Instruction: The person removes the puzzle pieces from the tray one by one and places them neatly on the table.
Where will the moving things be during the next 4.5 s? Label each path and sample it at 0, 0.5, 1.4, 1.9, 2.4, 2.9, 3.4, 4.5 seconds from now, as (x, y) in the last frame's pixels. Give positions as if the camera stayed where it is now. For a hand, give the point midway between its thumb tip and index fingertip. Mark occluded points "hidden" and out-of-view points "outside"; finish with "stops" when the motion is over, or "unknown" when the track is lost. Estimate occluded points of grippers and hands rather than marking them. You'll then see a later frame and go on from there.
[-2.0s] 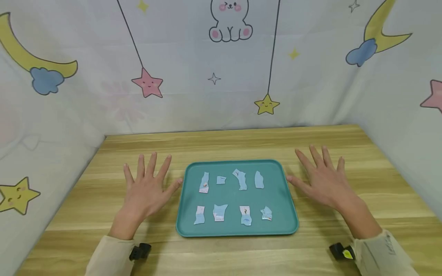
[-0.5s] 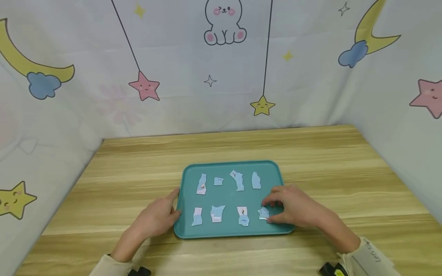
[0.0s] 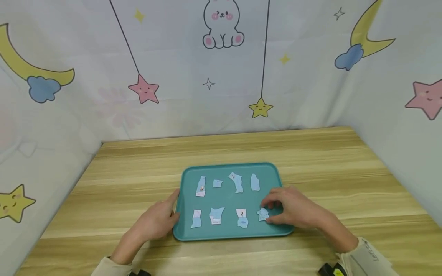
small blue paper puzzle piece: (263, 215) (265, 205) (278, 191) (285, 177) (285, 169) (284, 167) (281, 168) (279, 164)
left hand: (176, 199) (174, 200) (171, 202) stops
right hand: (259, 214) (263, 205) (274, 190) (282, 177) (282, 169) (280, 167) (278, 167) (276, 164)

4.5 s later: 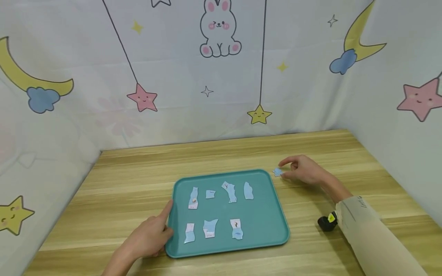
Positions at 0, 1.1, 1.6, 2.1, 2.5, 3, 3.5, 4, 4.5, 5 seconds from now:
blue and pink paper piece with dark mark: (236, 228) (236, 228) (236, 228) (236, 228) (236, 228) (237, 226) (237, 226) (237, 225) (241, 218) (243, 214)
right hand: (276, 170) (261, 183) (252, 198) (242, 217) (238, 224) (237, 226) (236, 225) (236, 224) (240, 218) (242, 213)

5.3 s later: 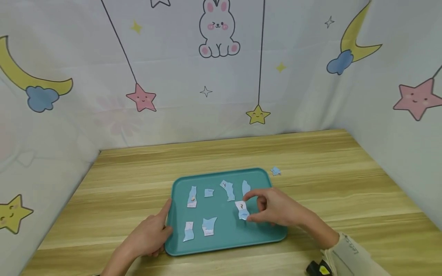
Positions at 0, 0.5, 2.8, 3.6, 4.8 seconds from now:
blue and pink paper piece with dark mark: (242, 210) (249, 201) (290, 174) (291, 170) (290, 168)
right hand: (241, 210) (248, 201) (287, 174) (288, 170) (288, 168)

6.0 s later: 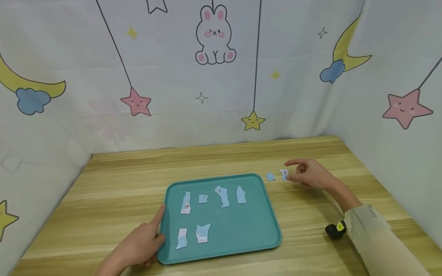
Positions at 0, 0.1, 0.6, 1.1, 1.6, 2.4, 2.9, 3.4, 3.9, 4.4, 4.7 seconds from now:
right hand: (280, 171) (278, 171) (264, 176) (249, 186) (231, 199) (214, 220) (208, 229) (206, 232) stops

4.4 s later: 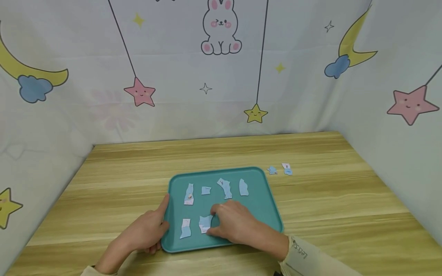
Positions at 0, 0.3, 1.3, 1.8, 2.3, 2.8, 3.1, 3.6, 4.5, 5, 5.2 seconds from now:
wide blue paper piece with pink edge: (205, 224) (205, 223) (226, 211) (233, 206) (240, 205) (249, 200) (255, 197) (265, 193) (288, 182) (296, 178) (298, 176)
right hand: (206, 223) (207, 221) (226, 209) (233, 205) (241, 204) (249, 199) (254, 196) (265, 193) (288, 182) (295, 177) (296, 175)

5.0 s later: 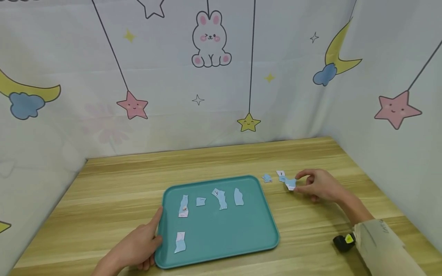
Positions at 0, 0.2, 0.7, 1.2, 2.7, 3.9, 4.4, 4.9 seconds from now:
wide blue paper piece with pink edge: (291, 184) (292, 182) (296, 178) (296, 176) stops
right hand: (289, 183) (291, 181) (295, 177) (294, 174) (293, 174) (286, 171) (265, 178) (250, 188)

